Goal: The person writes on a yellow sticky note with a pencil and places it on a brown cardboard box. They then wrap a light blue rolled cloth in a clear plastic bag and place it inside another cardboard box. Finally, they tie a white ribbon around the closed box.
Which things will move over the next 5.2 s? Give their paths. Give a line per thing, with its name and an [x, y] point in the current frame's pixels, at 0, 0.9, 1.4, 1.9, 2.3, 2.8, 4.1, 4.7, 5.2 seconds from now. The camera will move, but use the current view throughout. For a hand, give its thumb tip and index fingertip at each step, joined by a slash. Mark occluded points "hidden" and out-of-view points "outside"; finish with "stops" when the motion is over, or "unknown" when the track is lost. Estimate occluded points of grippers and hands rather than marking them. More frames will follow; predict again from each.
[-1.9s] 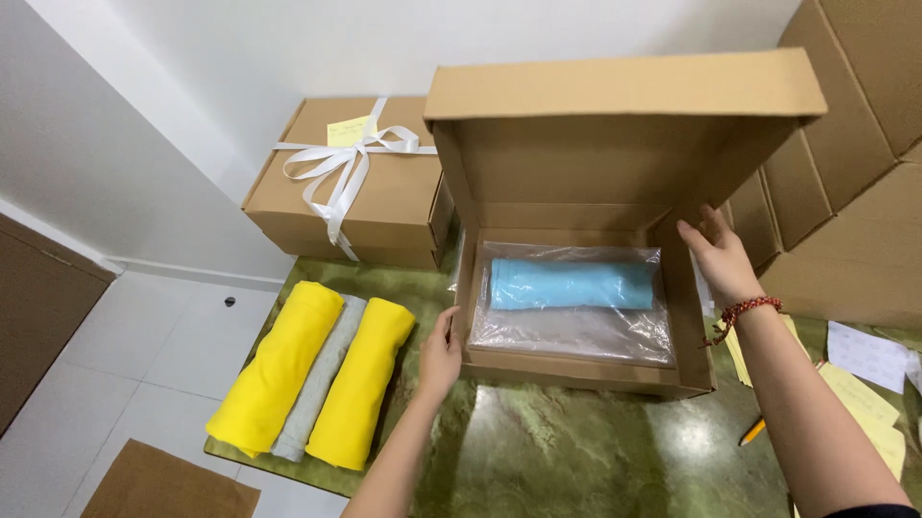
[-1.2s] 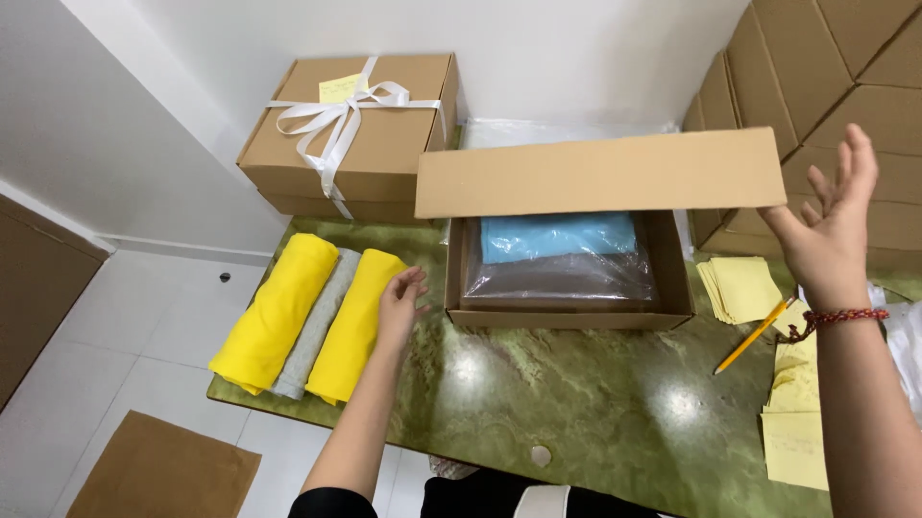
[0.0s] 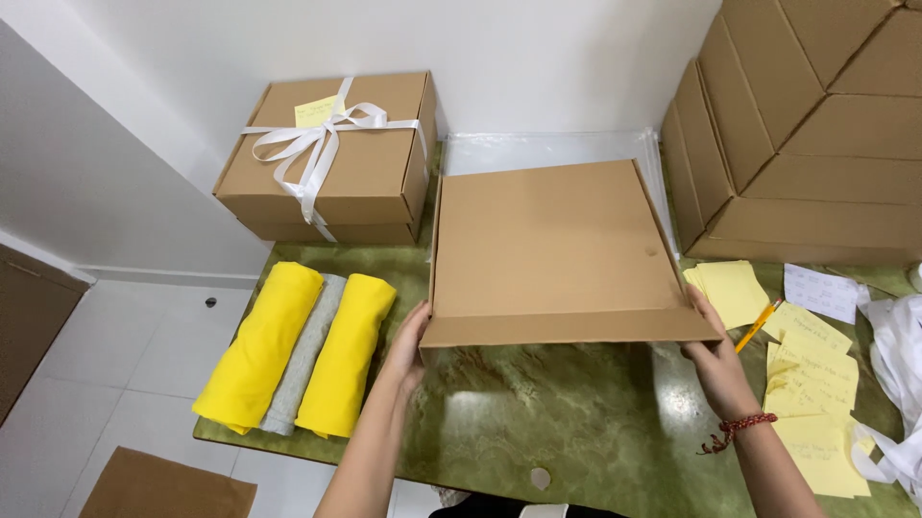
brown cardboard box with hinged lid: [555, 259] [571, 147] [567, 152] [565, 157] [568, 157] [559, 215] [570, 301] stops
long white ribbon: hidden hidden hidden hidden hidden hidden [919, 448] [917, 419] [845, 369]
left hand: [435, 294]/[431, 295] [417, 175]/[412, 164] [415, 184]/[422, 194] [420, 189]/[422, 200] [430, 172]/[405, 166] [411, 225]/[418, 242] [519, 311]/[488, 278] [683, 366]/[679, 345] [727, 360]/[710, 366]
right hand: [679, 334]/[694, 283] [754, 115]/[737, 90] [733, 129]/[735, 97] [723, 138]/[729, 103] [710, 145]/[729, 114] [708, 224]/[701, 226] [742, 391]/[746, 380] [809, 424]/[812, 402] [719, 384]/[697, 379]

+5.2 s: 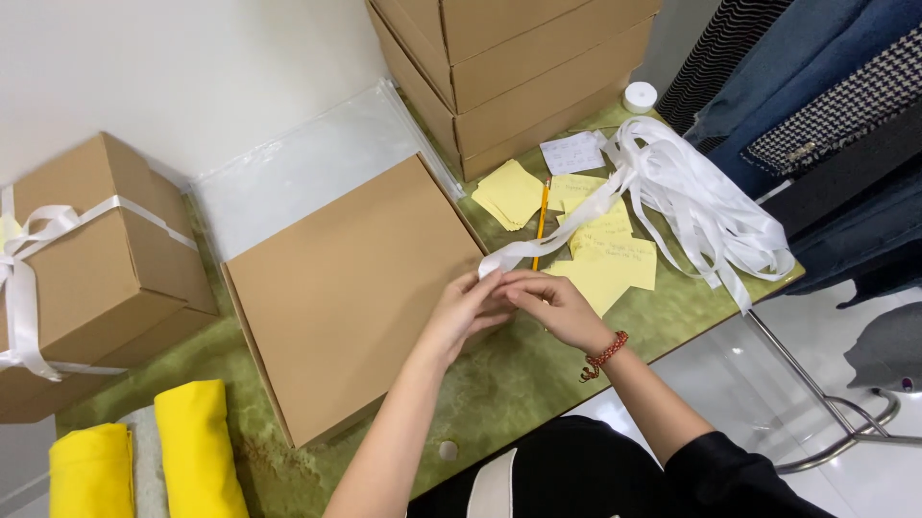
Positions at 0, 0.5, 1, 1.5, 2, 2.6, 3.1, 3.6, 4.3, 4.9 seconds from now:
long white ribbon: [569, 227] [477, 237] [356, 279] [360, 337] [401, 284] [326, 342] [314, 383] [279, 442] [309, 423] [299, 283]
left hand: [503, 269]/[504, 276] [366, 267]/[372, 262] [77, 355]/[99, 342] [46, 389]/[82, 381] [388, 299]/[374, 280] [54, 434]/[76, 417] [174, 394]/[202, 387] [163, 310]/[216, 258] [252, 299]/[298, 256] [217, 310]/[250, 338]
right hand: [505, 293]/[491, 299] [545, 215]/[522, 241] [520, 247]/[515, 216] [523, 240]/[505, 222] [367, 288]/[334, 264] [426, 278]/[424, 275] [434, 277]/[444, 272] [343, 360]/[328, 360] [308, 329]/[306, 325] [396, 226]/[409, 238]

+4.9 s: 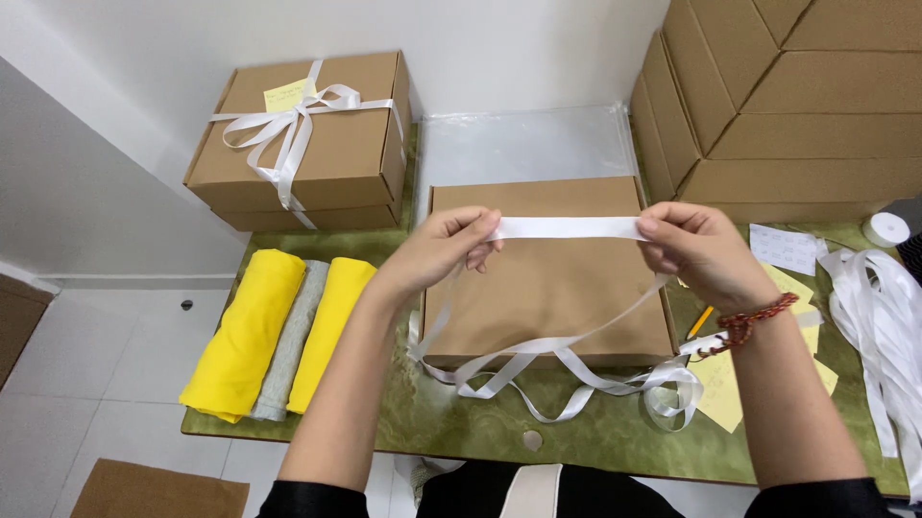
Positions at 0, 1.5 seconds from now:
long white ribbon: [565, 227] [547, 199]
left hand: [498, 215]/[499, 250] [382, 193]/[392, 217]
right hand: [643, 225]/[646, 241] [723, 173]/[725, 184]

